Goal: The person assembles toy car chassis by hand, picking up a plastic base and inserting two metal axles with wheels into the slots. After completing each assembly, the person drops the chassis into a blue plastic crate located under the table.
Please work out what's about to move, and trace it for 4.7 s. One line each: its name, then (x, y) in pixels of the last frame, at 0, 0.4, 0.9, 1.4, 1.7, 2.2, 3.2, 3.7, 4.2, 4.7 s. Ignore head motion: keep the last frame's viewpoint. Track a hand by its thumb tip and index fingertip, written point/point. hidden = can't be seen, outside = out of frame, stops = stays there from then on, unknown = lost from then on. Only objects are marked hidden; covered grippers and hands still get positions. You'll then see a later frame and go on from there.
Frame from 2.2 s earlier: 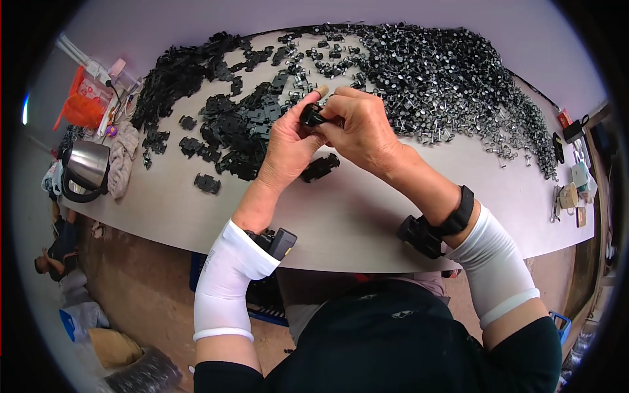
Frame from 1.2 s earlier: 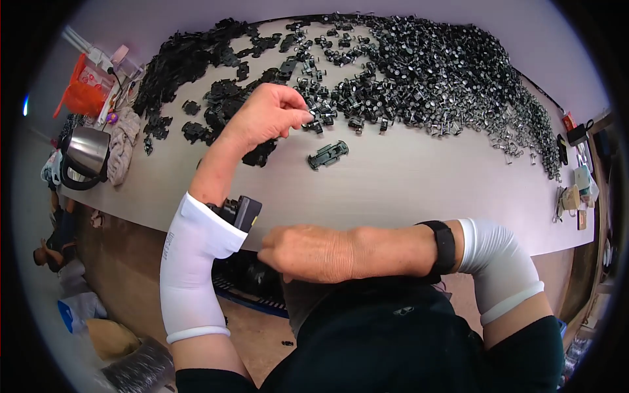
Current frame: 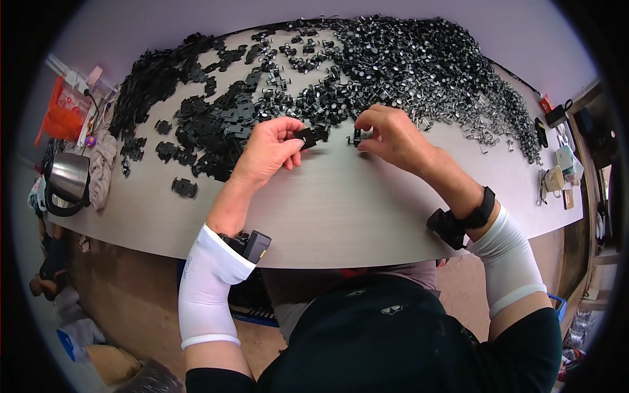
black toy car chassis: (310, 137) (308, 136) (290, 115) (287, 118) (296, 123) (292, 128) (295, 125) (290, 120) stops
wheel axle with black gearbox: (355, 138) (348, 142) (343, 136) (337, 131) (363, 139) (297, 128) hidden hidden hidden hidden
left hand: (301, 142)/(306, 130) (301, 143)/(305, 131) (296, 124)/(295, 104) (292, 124)/(291, 105) (302, 132)/(300, 101) (309, 141)/(305, 107) (297, 119)/(313, 120) (304, 133)/(304, 110) (305, 129)/(295, 95) (306, 131)/(299, 96)
right hand: (367, 138)/(362, 126) (351, 132)/(361, 135) (311, 113)/(316, 125) (342, 135)/(343, 127) (368, 137)/(367, 132) (310, 131)/(307, 126) (311, 135)/(305, 124) (305, 124)/(303, 119) (311, 124)/(308, 116) (308, 123)/(308, 115)

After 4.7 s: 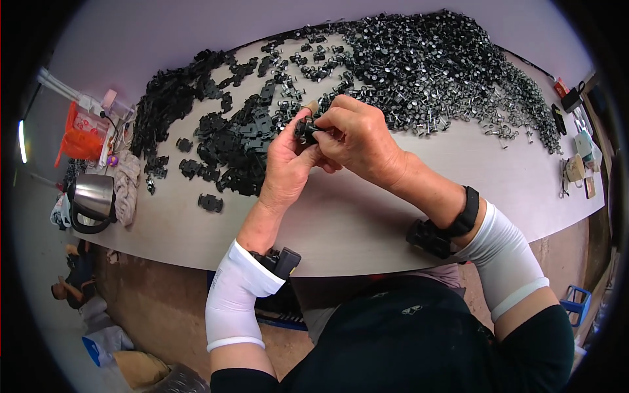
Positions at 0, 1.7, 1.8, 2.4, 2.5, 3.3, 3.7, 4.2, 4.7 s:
black toy car chassis: (307, 132) (305, 142) (306, 142) (319, 145) (318, 145) (327, 144) (326, 142) (289, 211) hidden
left hand: (324, 142)/(314, 107) (301, 131)/(307, 133) (303, 132)/(308, 133) (319, 141)/(312, 137) (319, 142)/(312, 138) (314, 134)/(321, 138) (313, 134)/(321, 134) (220, 171)/(219, 162) (220, 205)/(211, 196)
right hand: (325, 135)/(324, 127) (397, 120)/(397, 111) (394, 120)/(393, 110) (367, 141)/(380, 123) (358, 140)/(373, 123) (343, 152)/(338, 132) (339, 155)/(337, 132) (310, 220)/(316, 208) (335, 194)/(329, 185)

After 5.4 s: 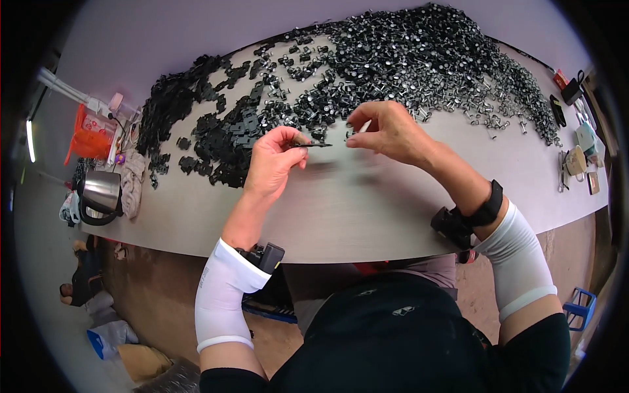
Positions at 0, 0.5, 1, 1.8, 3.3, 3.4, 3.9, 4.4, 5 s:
black toy car chassis: (311, 144) (331, 137) (325, 134) (321, 139) (287, 136) (284, 131) (288, 124) stops
metal axle with wheels: (349, 135) (342, 135) (340, 133) (334, 138) hidden hidden hidden hidden hidden
left hand: (306, 149)/(303, 140) (320, 140)/(328, 134) (318, 136)/(323, 132) (317, 139)/(325, 134) (304, 138)/(302, 115) (303, 138)/(301, 111) (306, 132)/(313, 121) (312, 131)/(316, 126) (292, 128)/(313, 129)
right hand: (351, 142)/(354, 127) (342, 146)/(342, 125) (349, 141)/(339, 121) (344, 146)/(333, 127) (316, 127)/(318, 121) (311, 124)/(317, 117) (311, 125)/(319, 120) (304, 122)/(313, 119) (292, 107)/(304, 104)

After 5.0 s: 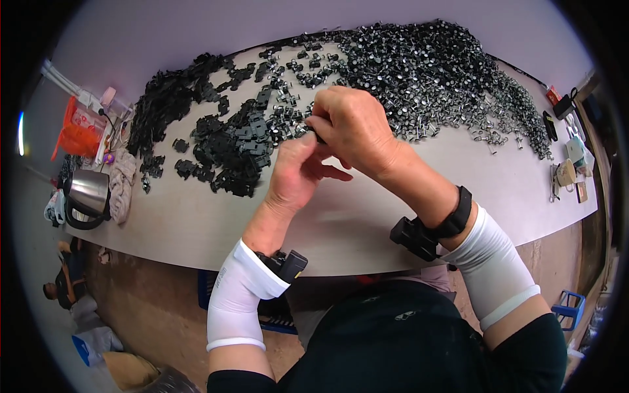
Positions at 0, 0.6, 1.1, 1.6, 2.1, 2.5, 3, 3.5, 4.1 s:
black toy car chassis: (316, 133) (336, 131) (325, 141) (324, 146) (324, 140) (351, 167) (233, 242) (224, 260) hidden
left hand: (313, 136)/(334, 139) (336, 151)/(331, 140) (331, 142)/(325, 140) (337, 150)/(329, 140) (336, 152)/(332, 126) (299, 130)/(297, 106) (231, 168)/(229, 160) (231, 198)/(232, 191) (228, 136)/(222, 127)
right hand: (313, 114)/(325, 113) (331, 141)/(329, 124) (337, 148)/(335, 128) (347, 145)/(338, 133) (341, 144)/(340, 134) (355, 163)/(360, 159) (263, 246)/(253, 244) (263, 259)/(240, 259) (317, 188)/(304, 177)

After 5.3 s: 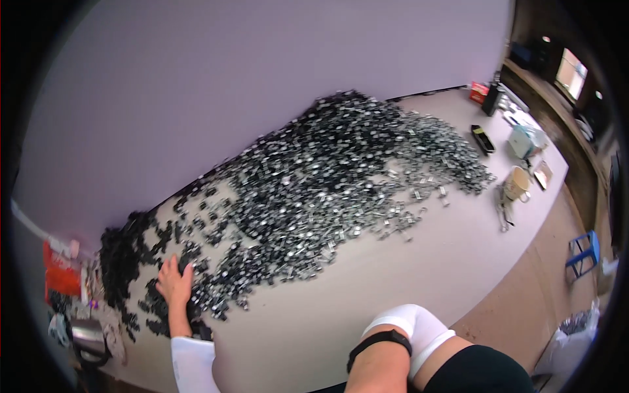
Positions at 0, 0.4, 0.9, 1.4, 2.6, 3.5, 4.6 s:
left hand: (187, 269)/(170, 258) (185, 268)/(167, 257) (180, 273)/(170, 259) (185, 267)/(176, 254) (205, 345)/(193, 344) (200, 334)/(202, 325) (216, 328)/(213, 319)

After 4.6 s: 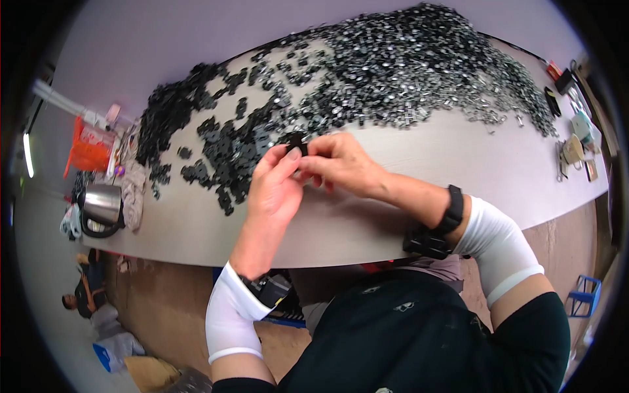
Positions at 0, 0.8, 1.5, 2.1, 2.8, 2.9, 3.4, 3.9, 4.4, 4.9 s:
black toy car chassis: (296, 147) (298, 173) (302, 154) (290, 145) (288, 149) (288, 149) (288, 149) (270, 142) (292, 144) (301, 146)
wheel axle with black gearbox: hidden hidden hidden (353, 153) (291, 147) (292, 146) hidden hidden hidden hidden
metal axle with wheels: hidden hidden hidden hidden hidden hidden hidden (375, 117) (359, 128) hidden
left hand: (290, 156)/(288, 147) (292, 168)/(294, 167) (304, 156)/(305, 142) (294, 149)/(296, 129) (308, 154)/(303, 130) (307, 153)/(304, 131) (286, 140)/(290, 138) (265, 134)/(271, 133) (285, 141)/(288, 136) (294, 144)/(297, 136)
right hand: (297, 170)/(301, 177) (361, 119)/(363, 115) (316, 154)/(323, 161) (366, 150)/(357, 141) (304, 153)/(306, 146) (305, 153)/(306, 145) (348, 132)/(344, 124) (384, 121)/(381, 113) (376, 132)/(368, 123) (349, 137)/(370, 128)

